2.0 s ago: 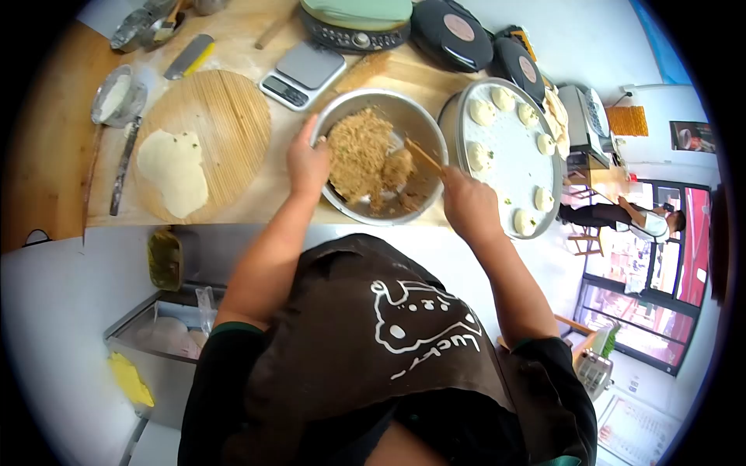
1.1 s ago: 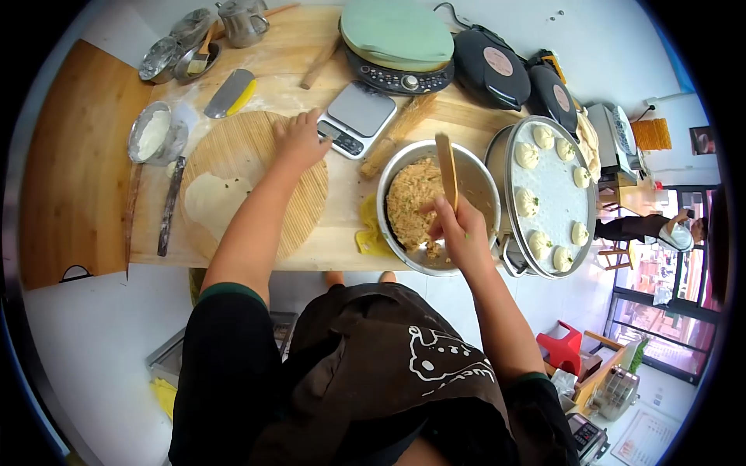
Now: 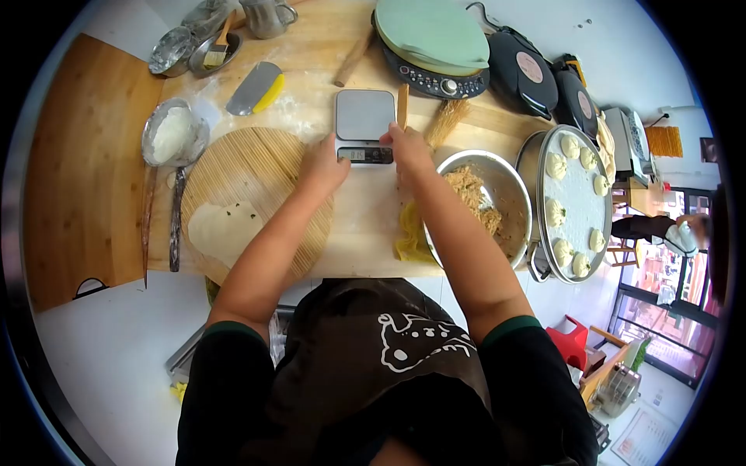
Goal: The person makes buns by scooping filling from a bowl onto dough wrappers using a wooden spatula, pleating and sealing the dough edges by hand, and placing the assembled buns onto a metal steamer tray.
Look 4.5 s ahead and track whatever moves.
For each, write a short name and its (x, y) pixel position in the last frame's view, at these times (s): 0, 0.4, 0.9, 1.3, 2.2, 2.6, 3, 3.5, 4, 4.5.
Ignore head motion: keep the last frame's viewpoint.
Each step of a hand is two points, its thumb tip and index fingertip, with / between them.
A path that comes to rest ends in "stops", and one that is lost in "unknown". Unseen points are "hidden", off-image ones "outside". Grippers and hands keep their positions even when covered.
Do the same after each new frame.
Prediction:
wooden spatula: (402, 111) (370, 202) (389, 236) (393, 239) (396, 240) (398, 235) (413, 176) (349, 232) (326, 229) (334, 215)
dough wrapper with green flecks: (237, 226) (237, 226) (237, 226) (237, 226) (237, 226) (237, 226) (237, 226) (237, 226) (226, 239) (223, 251)
left hand: (344, 158)/(337, 145) (337, 198)/(340, 183) (378, 183)/(375, 181) (382, 191)/(379, 187) (377, 186)/(378, 181) (408, 225)/(427, 228) (363, 264)/(400, 254) (213, 231)/(206, 227) (227, 216)/(216, 214) (223, 220)/(218, 222)
right hand: (392, 123)/(384, 144) (378, 225)/(380, 222) (393, 258)/(393, 255) (397, 263)/(399, 263) (400, 264)/(401, 260) (396, 246)/(396, 232) (402, 201)/(399, 192) (355, 252)/(356, 247) (333, 250)/(335, 246) (328, 242)/(326, 230)

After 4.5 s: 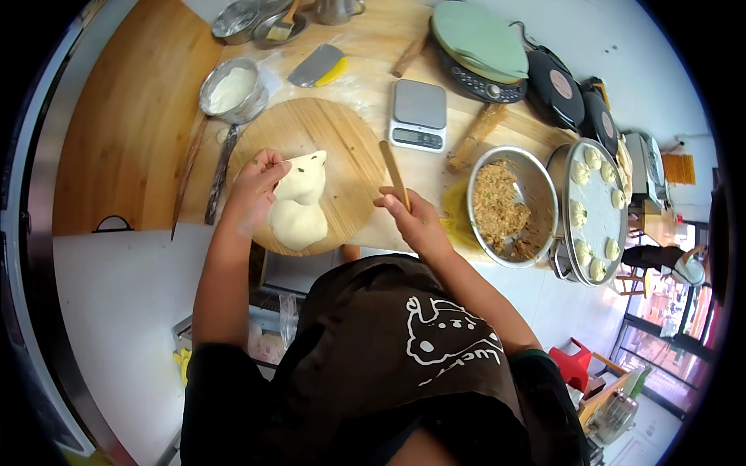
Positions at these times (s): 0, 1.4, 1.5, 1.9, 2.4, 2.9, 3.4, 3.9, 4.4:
wooden spatula: (395, 177) (544, 227) (538, 227) (534, 222) (528, 234) (522, 236) (532, 244) (528, 244) (516, 242)
dough wrapper with green flecks: (300, 178) (480, 256) (482, 259) (481, 261) stops
left hand: (287, 166)/(279, 168) (473, 230)/(489, 230) (478, 234)/(493, 235) (476, 239)/(490, 237) (470, 239)/(484, 235) (470, 240)/(482, 236) (473, 242)/(485, 237) stops
right hand: (388, 198)/(383, 192) (556, 236)/(555, 235) (551, 234)/(551, 233) (547, 232)/(547, 230) (540, 237)/(543, 238) (535, 244)/(536, 244) (550, 250)/(546, 251) (541, 251)/(543, 252) (529, 251)/(524, 248)

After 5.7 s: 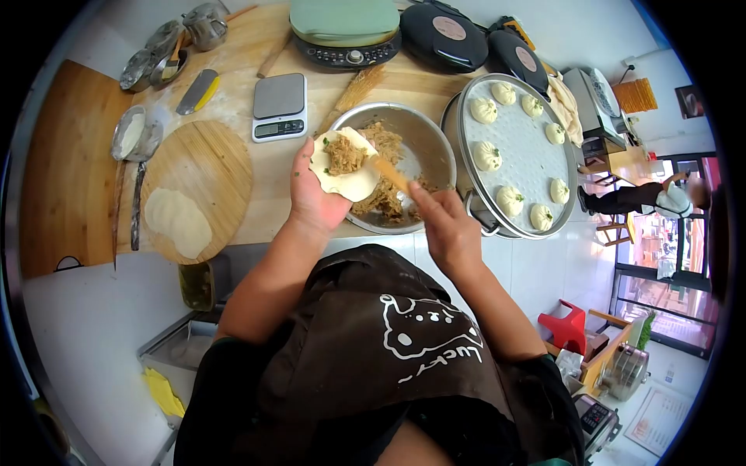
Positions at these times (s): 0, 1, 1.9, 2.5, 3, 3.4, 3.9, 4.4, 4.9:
wooden spatula: (395, 178) (403, 184) (415, 186) (401, 136) (301, 77) (271, 71) (337, 90) (387, 156) (424, 183)
dough wrapper with green flecks: (344, 163) (285, 88) (272, 97) (272, 97) (273, 97) (245, 80) (290, 87) (361, 142) (367, 150)
left hand: (313, 138)/(353, 128) (287, 73)/(288, 74) (197, 87)/(201, 84) (234, 97)/(236, 101) (260, 96)/(255, 98) (218, 83)/(240, 73) (266, 77)/(303, 70) (359, 145)/(371, 132) (354, 129)/(382, 130)
right hand: (429, 216)/(414, 184) (413, 202)/(408, 182) (425, 207)/(423, 190) (397, 152)/(398, 139) (292, 84)/(301, 85) (261, 81)/(263, 67) (337, 102)/(333, 84) (413, 181)/(412, 161) (443, 199)/(444, 191)

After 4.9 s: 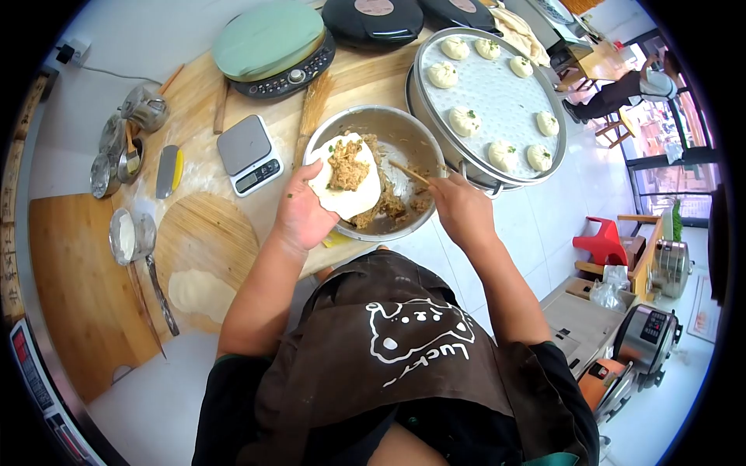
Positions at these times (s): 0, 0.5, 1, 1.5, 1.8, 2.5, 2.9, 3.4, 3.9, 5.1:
wooden spatula: (413, 175) (377, 179) (407, 185) (431, 205) (431, 205) (431, 205) (431, 205) (431, 205) hidden hidden
dough wrapper with green flecks: (344, 176) (347, 193) (335, 197) (334, 211) (285, 222) (252, 228) (234, 220) (252, 201) (316, 217) (361, 233)
left hand: (322, 162)/(350, 148) (328, 178)/(352, 165) (306, 191)/(334, 170) (288, 199)/(326, 178) (270, 217)/(264, 189) (138, 219)/(130, 217) (126, 227)/(118, 226) (222, 196)/(248, 173) (293, 203)/(314, 186) (359, 217)/(366, 205)
right hand: (436, 188)/(434, 179) (409, 201)/(403, 188) (430, 204)/(427, 200) (375, 168)/(323, 179) (304, 187)/(274, 196) (267, 187)/(244, 198) (247, 182)/(233, 192) (255, 192)/(256, 185) (335, 185)/(335, 191) (371, 213)/(371, 204)

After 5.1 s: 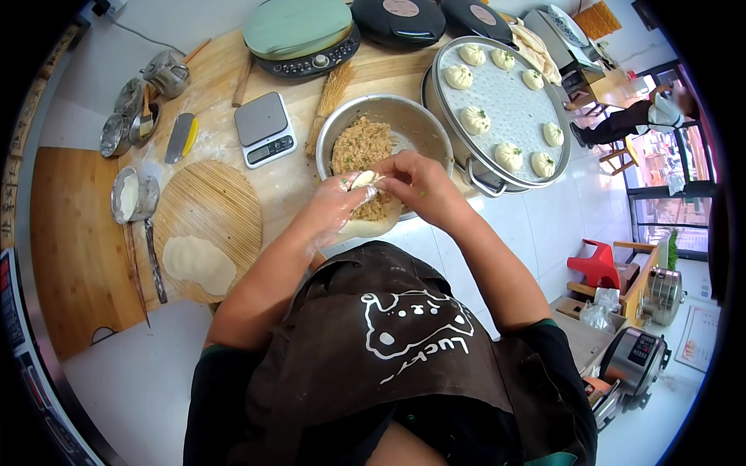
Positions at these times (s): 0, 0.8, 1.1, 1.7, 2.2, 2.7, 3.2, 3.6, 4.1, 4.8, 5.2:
dough wrapper with green flecks: (369, 205) (367, 210) (368, 206) (369, 204) (371, 200) (372, 204) (375, 182) (376, 193) (378, 200) (382, 164) (389, 178)
left hand: (370, 189)/(377, 181) (370, 196)/(380, 186) (373, 192)/(377, 171) (372, 194)/(381, 171) (375, 193)/(382, 175) (374, 194)/(377, 184) (374, 163)/(395, 153) (378, 178)/(391, 169) (388, 188)/(397, 177) (366, 142)/(394, 132) (380, 162)/(394, 148)
right hand: (382, 185)/(384, 177) (387, 196)/(382, 184) (387, 193)/(381, 179) (390, 188)/(387, 177) (391, 189)/(387, 175) (397, 191)/(395, 184) (403, 175)/(409, 166) (399, 186)/(398, 172) (404, 196)/(403, 178) (412, 177)/(423, 168) (416, 184)/(421, 166)

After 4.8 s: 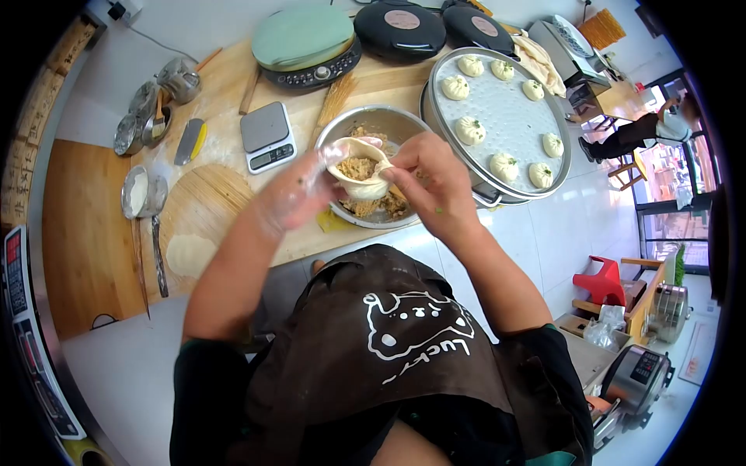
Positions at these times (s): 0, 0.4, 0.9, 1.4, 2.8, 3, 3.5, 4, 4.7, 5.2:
dough wrapper with green flecks: (359, 169) (367, 183) (372, 188) (370, 182) (372, 167) (372, 165) (378, 162) (393, 144) (411, 124) (418, 142)
left hand: (341, 148)/(374, 139) (359, 167)/(375, 155) (372, 175)/(384, 164) (375, 173)/(388, 157) (343, 128)/(386, 139) (347, 121)/(387, 136) (359, 108)/(396, 133) (351, 100)/(406, 108) (368, 84)/(412, 86) (384, 94)/(428, 117)
right hand: (387, 181)/(398, 172) (392, 188)/(395, 171) (391, 192)/(401, 183) (393, 182)/(397, 172) (389, 179)/(395, 159) (392, 175)/(396, 147) (397, 164)/(404, 145) (409, 150)/(427, 139) (432, 142)/(448, 135) (447, 157)/(449, 146)

